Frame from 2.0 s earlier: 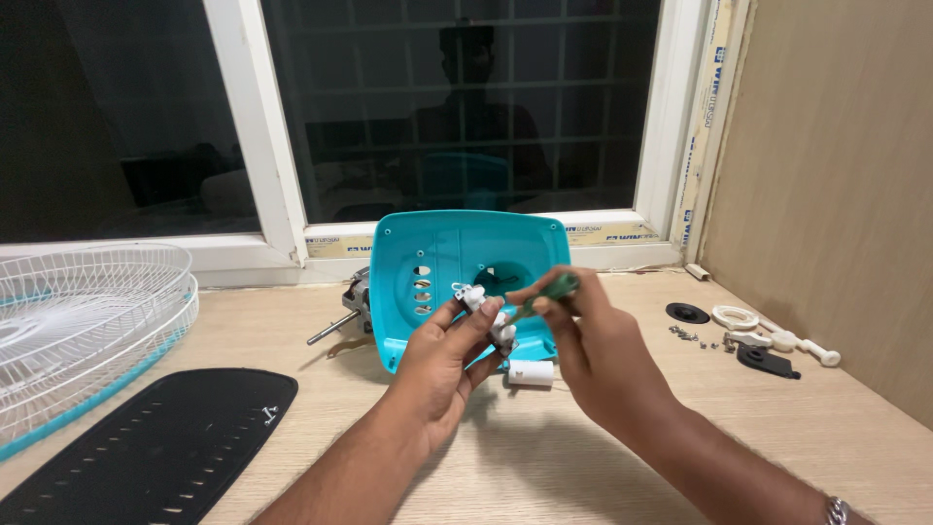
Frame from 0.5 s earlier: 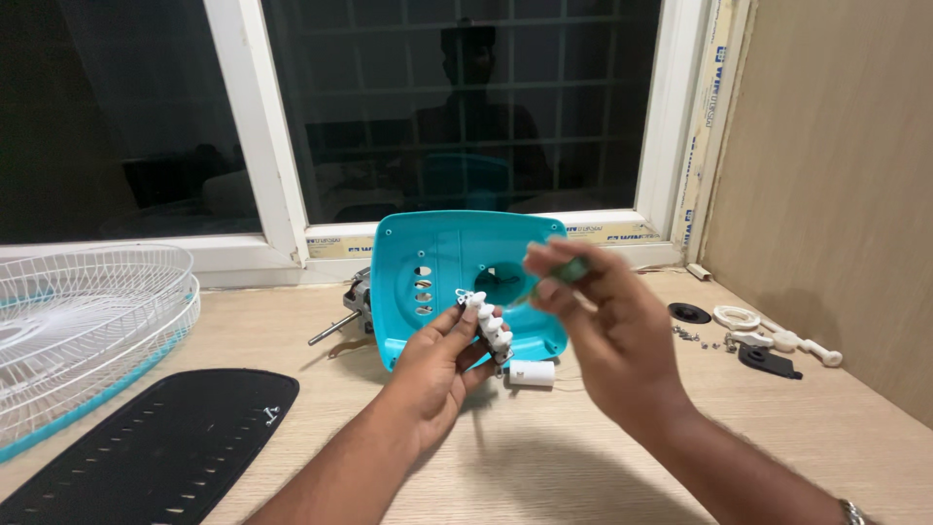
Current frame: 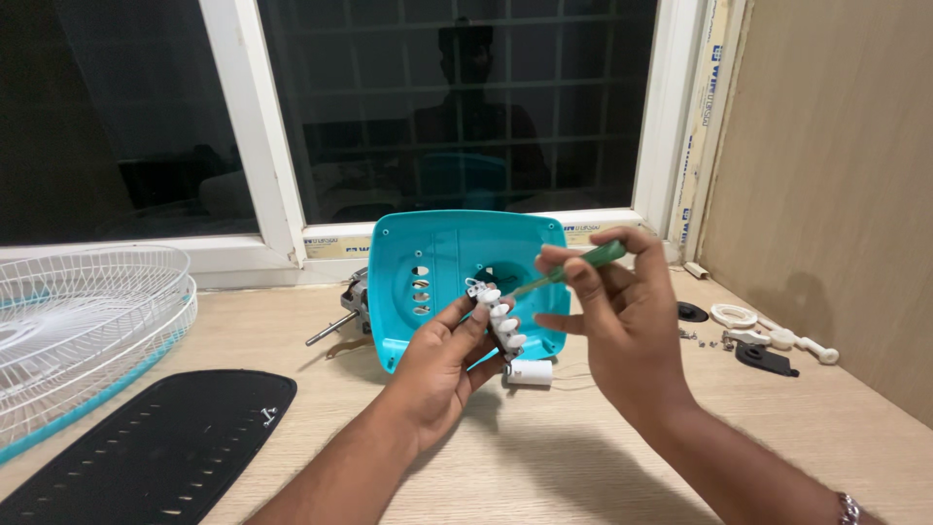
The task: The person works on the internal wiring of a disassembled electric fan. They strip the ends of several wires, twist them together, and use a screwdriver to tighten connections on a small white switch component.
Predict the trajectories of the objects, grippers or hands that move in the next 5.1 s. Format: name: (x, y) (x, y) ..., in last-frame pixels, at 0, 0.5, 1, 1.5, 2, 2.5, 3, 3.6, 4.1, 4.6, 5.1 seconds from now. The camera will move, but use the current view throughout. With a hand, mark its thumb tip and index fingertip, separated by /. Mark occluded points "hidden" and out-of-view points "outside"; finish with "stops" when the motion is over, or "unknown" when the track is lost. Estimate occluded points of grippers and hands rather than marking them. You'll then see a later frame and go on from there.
white push-button switch: (499, 319) (505, 329) (508, 335) (509, 338) (516, 340) (496, 338) (502, 309) (506, 316) (506, 316) (505, 320) (500, 313)
green screwdriver: (569, 268) (533, 288) (529, 298) (535, 297) (564, 280) (541, 288) (602, 254) (573, 272) (589, 267) (603, 260) (621, 264)
left hand: (484, 303)/(504, 301) (487, 313)/(507, 313) (490, 314)/(510, 311) (490, 316)/(512, 314) (487, 310)/(518, 311) (520, 329)/(518, 323) (493, 310)/(504, 305) (505, 326)/(502, 312) (496, 314)/(504, 308) (502, 323)/(498, 318) (499, 318)/(493, 311)
right hand: (577, 264)/(590, 244) (537, 308)/(539, 250) (533, 304)/(526, 264) (538, 309)/(528, 256) (569, 271)/(569, 247) (546, 301)/(550, 249) (641, 239)/(630, 223) (581, 268)/(587, 237) (611, 251)/(612, 229) (632, 244)/(631, 231) (657, 248)/(634, 243)

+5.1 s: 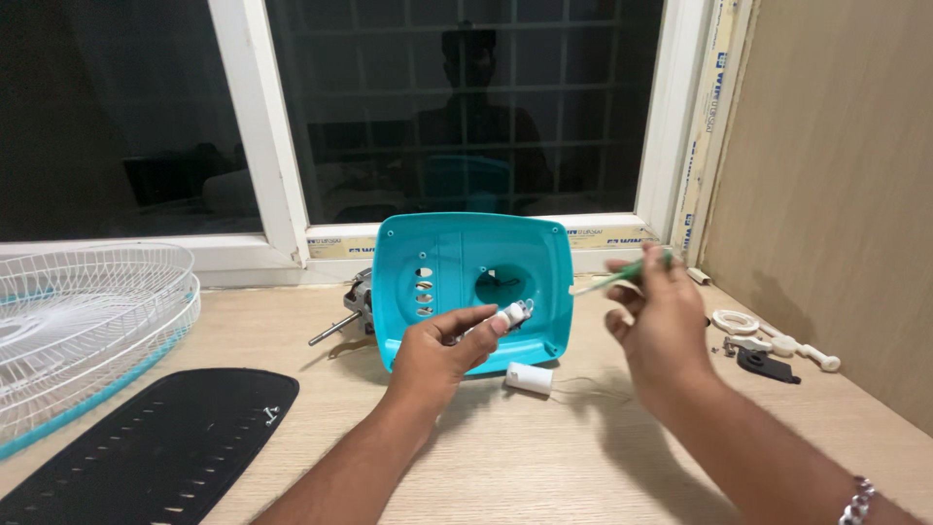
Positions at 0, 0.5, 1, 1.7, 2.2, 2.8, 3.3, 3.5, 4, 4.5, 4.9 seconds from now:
white push-button switch: (503, 319) (487, 330) (491, 328) (498, 338) (498, 330) (517, 326) (522, 310) (523, 317) (525, 320) (505, 316) (507, 313)
green screwdriver: (624, 273) (641, 326) (644, 335) (650, 359) stops
left hand: (502, 325)/(496, 317) (493, 319)/(462, 302) (492, 316)/(459, 305) (503, 328)/(475, 324) (491, 316)/(467, 314) (511, 342)/(492, 324) (520, 344)/(498, 298) (509, 344)/(500, 296) (510, 354)/(504, 302) (481, 320)/(480, 310) (487, 325)/(479, 299)
right hand: (659, 257)/(636, 251) (635, 339)/(636, 317) (562, 324)/(570, 301) (520, 372)/(518, 336) (518, 357)/(527, 307) (548, 301)/(527, 334) (537, 326)/(540, 283) (544, 348)/(543, 288) (561, 343)/(546, 295) (531, 325)/(529, 312) (542, 303)/(539, 299)

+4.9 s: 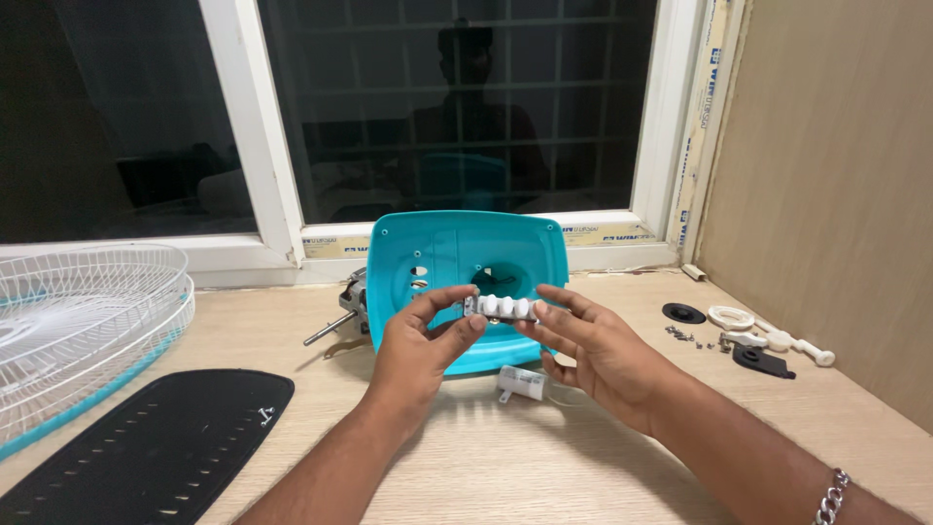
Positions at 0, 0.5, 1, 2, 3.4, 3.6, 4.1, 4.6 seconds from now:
left hand: (485, 320)/(477, 294) (489, 317)/(482, 290) (483, 312)/(461, 274) (494, 320)/(464, 272) (477, 311)/(444, 252) (492, 327)/(448, 258) (485, 317)/(447, 259) (496, 323)/(454, 253)
right hand: (539, 298)/(536, 294) (538, 311)/(528, 309) (524, 311)/(524, 301) (521, 331)/(516, 302) (532, 319)/(518, 293) (527, 316)/(514, 296) (524, 317)/(513, 289) (521, 320)/(517, 299)

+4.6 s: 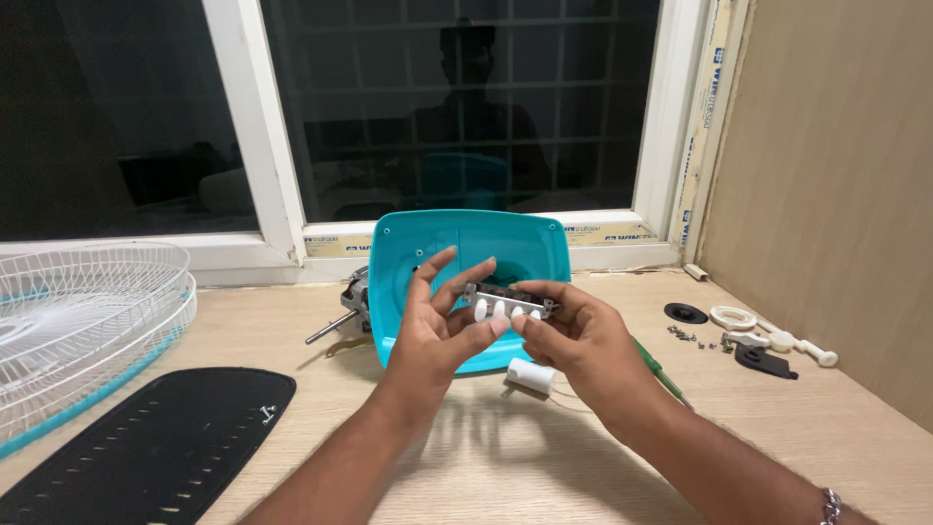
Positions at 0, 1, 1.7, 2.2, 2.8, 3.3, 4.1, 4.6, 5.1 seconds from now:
left hand: (498, 325)/(455, 254) (479, 300)/(439, 251) (500, 321)/(447, 253) (496, 315)/(455, 252) (494, 314)/(452, 248) (505, 332)/(452, 251) (500, 326)/(451, 251) (511, 337)/(460, 258) (505, 334)/(449, 261)
right hand: (522, 321)/(518, 300) (530, 318)/(517, 291) (533, 324)/(519, 289) (535, 324)/(524, 287) (524, 339)/(519, 291) (526, 339)/(519, 294) (525, 347)/(525, 292) (532, 334)/(524, 291) (521, 343)/(525, 281)

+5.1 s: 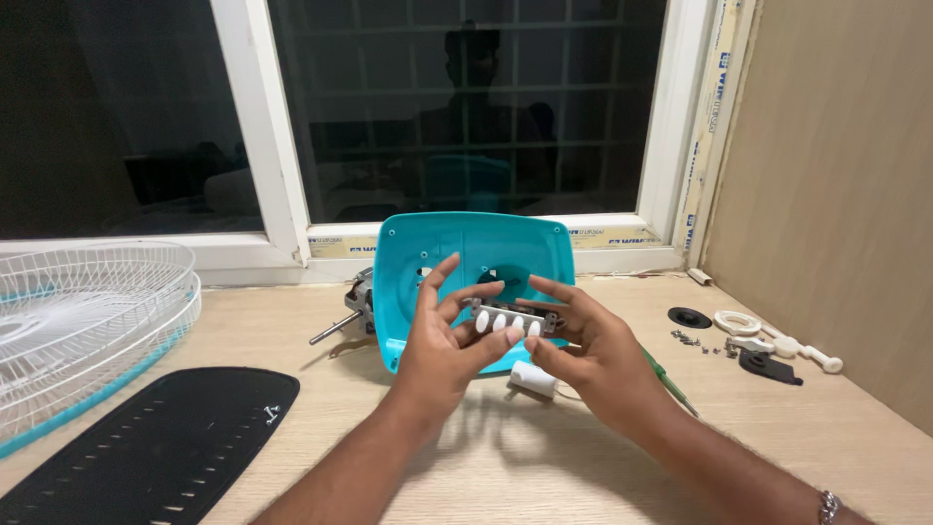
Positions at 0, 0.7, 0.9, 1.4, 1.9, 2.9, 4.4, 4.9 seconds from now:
left hand: (512, 334)/(456, 260) (487, 312)/(453, 259) (488, 315)/(446, 257) (502, 331)/(454, 261) (507, 332)/(447, 255) (490, 319)/(449, 268) stops
right hand: (527, 343)/(532, 282) (536, 332)/(540, 287) (535, 328)/(539, 282) (531, 333)/(537, 289) (522, 344)/(529, 297) (531, 332)/(537, 298) (544, 324)/(547, 294) (544, 326)/(543, 294)

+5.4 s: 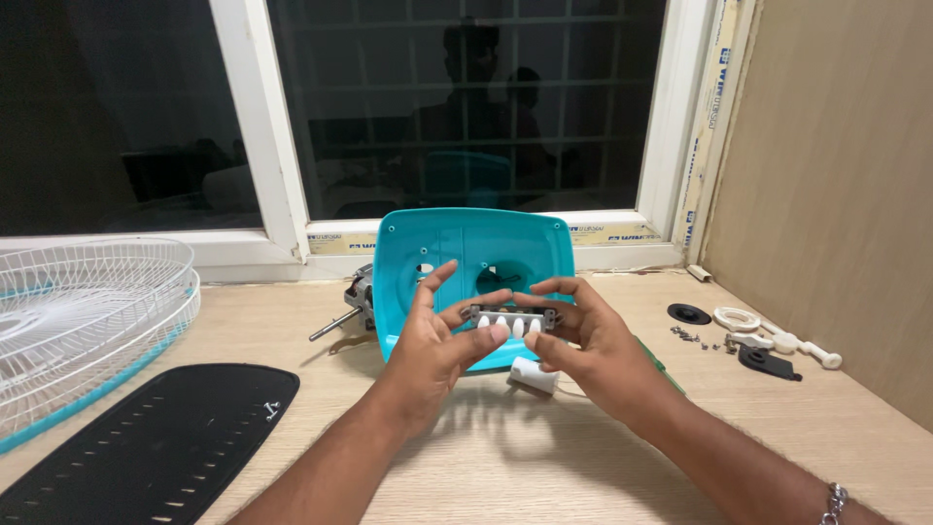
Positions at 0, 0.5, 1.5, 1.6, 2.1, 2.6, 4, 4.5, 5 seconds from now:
white push-button switch: (513, 321) (511, 319) (512, 326) (514, 319) (560, 260) (704, 311) (754, 347) hidden hidden
left hand: (496, 328)/(453, 268) (498, 327)/(458, 259) (488, 322)/(456, 267) (485, 318)/(455, 269) (466, 304)/(460, 283) (529, 392)/(532, 345) (410, 288)/(359, 252) (395, 285)/(397, 297) (404, 287)/(401, 288)
right hand: (532, 336)/(534, 294) (535, 327)/(537, 295) (526, 334)/(531, 304) (532, 326)/(537, 297) (570, 309)/(576, 257) (692, 315)/(704, 309) (584, 322)/(565, 305) (523, 297)/(508, 288) (510, 300)/(508, 300)

